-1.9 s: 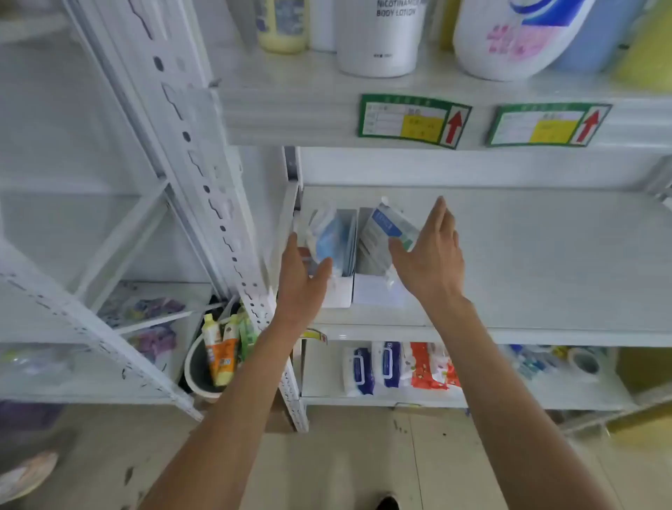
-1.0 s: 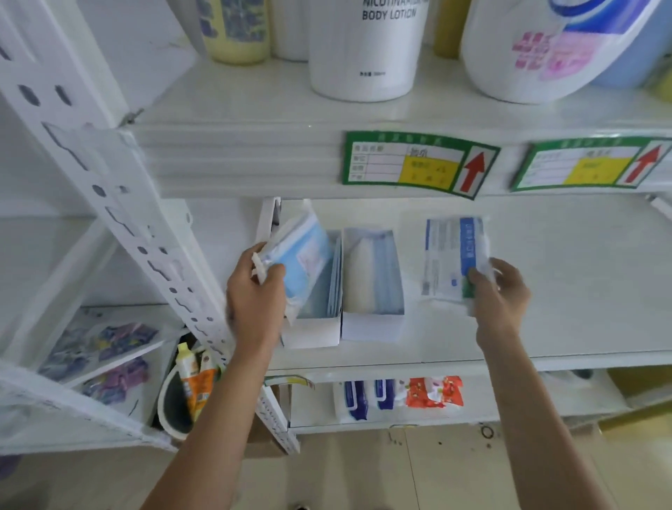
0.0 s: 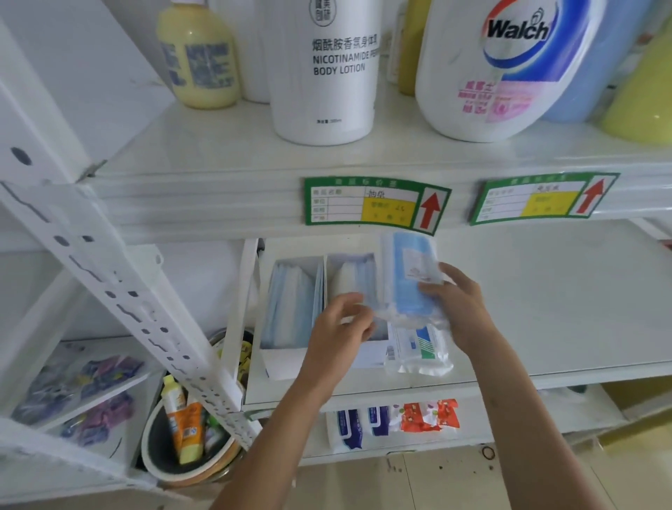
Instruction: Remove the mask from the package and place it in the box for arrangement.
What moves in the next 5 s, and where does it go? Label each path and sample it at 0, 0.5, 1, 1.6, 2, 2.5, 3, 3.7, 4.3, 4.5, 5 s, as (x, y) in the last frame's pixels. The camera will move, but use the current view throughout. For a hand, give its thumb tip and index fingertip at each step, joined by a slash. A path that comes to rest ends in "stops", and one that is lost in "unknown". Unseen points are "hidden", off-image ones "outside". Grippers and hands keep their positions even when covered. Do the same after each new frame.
clear pack of blue masks: (410, 277) (415, 314) (417, 309) stops
thin bunch of blue masks: hidden (311, 284) (311, 284) (311, 284) (311, 284) (298, 279) (332, 272) (357, 269) (345, 276) hidden hidden
left hand: (369, 311)/(367, 298) (292, 311)/(303, 309) (313, 314)/(312, 299) (304, 316)/(315, 291) (314, 317)/(316, 316) (305, 321)/(308, 310) (318, 294)/(320, 273) (361, 305)/(360, 276) (337, 317)/(340, 305) (341, 324)/(345, 315) (327, 321)/(337, 295)
right hand: (420, 291)/(429, 269) (425, 323)/(441, 297) (373, 304)/(375, 289) (352, 309)/(356, 307) (357, 326)/(348, 309) (341, 319)/(332, 310) (341, 325)/(341, 320) (378, 318)/(363, 309) (354, 305)/(355, 309) (346, 294)/(347, 279) (367, 317)/(350, 300)

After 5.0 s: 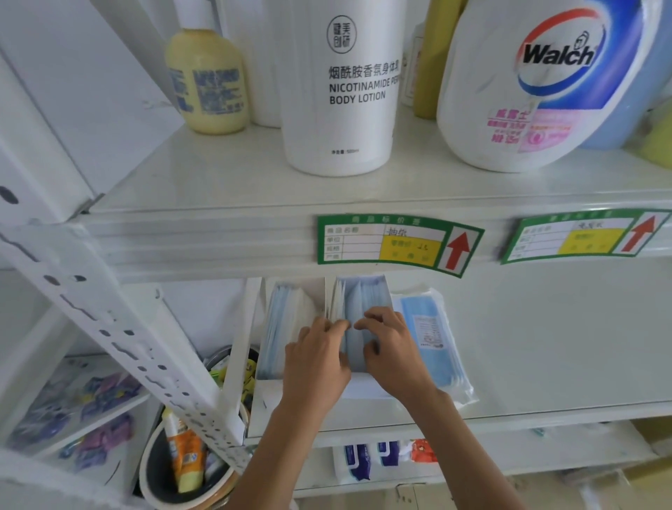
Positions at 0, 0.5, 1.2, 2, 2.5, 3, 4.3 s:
bunch of white wrapped masks: (336, 303) (336, 303) (336, 303) (337, 310) (346, 321) (299, 325) (291, 313)
left hand: (336, 349)/(347, 321) (341, 343)/(337, 353) (340, 349)/(343, 339) (340, 348)/(344, 347) (307, 353)/(318, 355) (310, 361)/(304, 361) (299, 356)/(290, 362)
right hand: (378, 344)/(359, 326) (364, 333)/(360, 331) (365, 341)/(359, 334) (348, 324)/(365, 339) (370, 309)/(380, 327) (349, 303)/(358, 313) (286, 310)/(290, 320)

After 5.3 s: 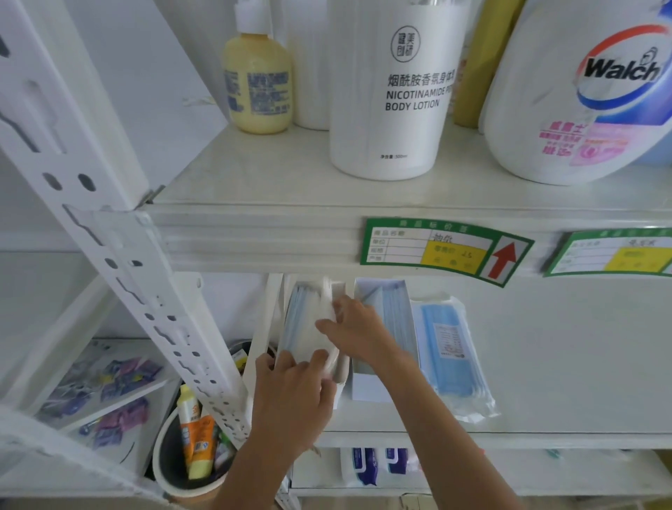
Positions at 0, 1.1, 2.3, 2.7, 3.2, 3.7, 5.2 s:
left hand: (322, 376)/(319, 365) (332, 359)/(336, 345) (351, 365)/(348, 343) (384, 370)/(385, 351) (383, 375)/(384, 360) (377, 370)/(373, 351) (338, 358)/(333, 358)
right hand: (322, 322)/(331, 317) (382, 352)/(387, 334) (355, 357)/(367, 325) (390, 355)/(394, 337) (373, 367)/(370, 335) (377, 346)/(391, 335) (404, 297)/(391, 279)

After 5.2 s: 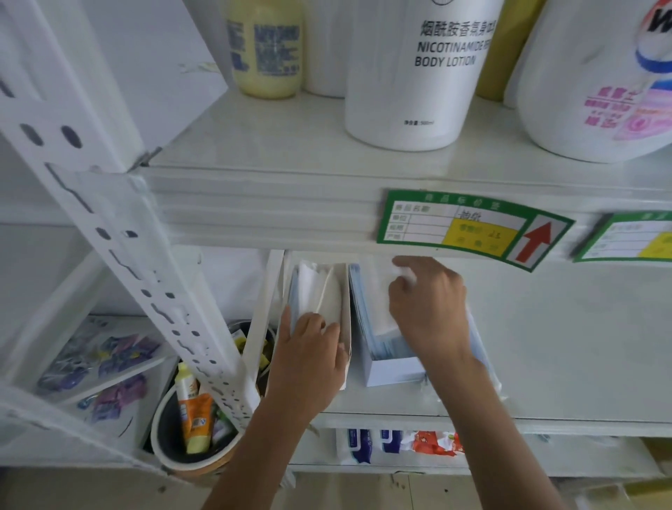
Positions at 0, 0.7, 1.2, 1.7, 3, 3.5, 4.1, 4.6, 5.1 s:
white wrapped mask: (380, 294) (336, 302) (314, 288) (333, 286) (333, 283) (339, 280) (339, 280) hidden hidden
left hand: (340, 341)/(334, 340) (326, 351)/(331, 319) (340, 349)/(334, 328) (345, 357)/(331, 330) (326, 339)/(330, 316) (301, 348)/(305, 343) (304, 348)/(320, 340) (302, 350)/(302, 342) (297, 340)/(306, 325)
right hand: (411, 281)/(397, 263) (362, 302)/(353, 292) (321, 307)/(330, 262) (322, 317)/(334, 269) (330, 325)/(318, 309) (306, 323)/(328, 297) (328, 317)/(318, 306) (323, 320)/(319, 322) (337, 319)/(327, 302)

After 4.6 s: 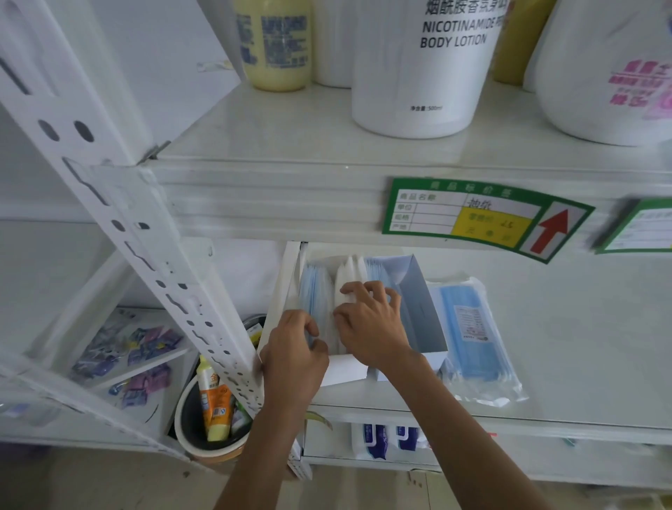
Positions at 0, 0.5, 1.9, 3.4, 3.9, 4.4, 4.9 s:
thick stack of blue wrapped masks: (315, 294) (315, 294) (315, 294) (326, 290) (330, 306) (328, 304) (326, 300)
left hand: (316, 344)/(315, 336) (311, 334)/(319, 320) (316, 328)/(319, 317) (325, 336)/(329, 328) (312, 336)/(315, 320) (310, 339)/(308, 312) (321, 332)/(311, 305)
right hand: (336, 315)/(333, 316) (351, 314)/(341, 297) (338, 314)/(341, 307) (324, 303)/(344, 319) (339, 309)/(347, 317) (338, 308)/(347, 321) (320, 304)/(346, 309)

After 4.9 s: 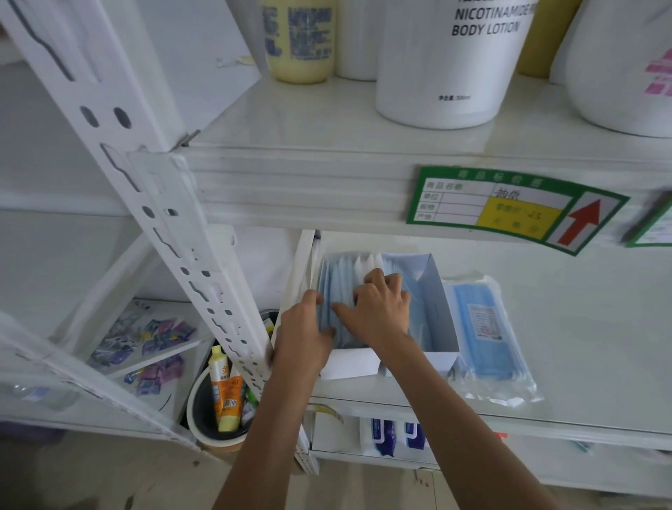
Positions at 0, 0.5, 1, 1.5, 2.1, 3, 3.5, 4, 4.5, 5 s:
thick stack of blue wrapped masks: (339, 294) (346, 297) (346, 296) (355, 293) (450, 295) (440, 295) (428, 293) (415, 293) (413, 289) (367, 283)
left hand: (334, 326)/(324, 299) (319, 312)/(330, 303) (327, 319)/(333, 306) (314, 315)/(317, 301) (336, 322)/(337, 307) (435, 316)/(422, 282) (431, 296)/(412, 283) (390, 308)/(410, 294) (393, 314)/(407, 287) (362, 298)/(342, 265)
right hand: (333, 298)/(358, 304) (354, 297)/(370, 314) (350, 303)/(365, 314) (371, 279)/(383, 286) (476, 288)/(488, 317) (456, 284)/(437, 304) (452, 294)/(434, 310) (452, 286)/(432, 315) (431, 306)/(438, 283) (465, 312)/(457, 294)

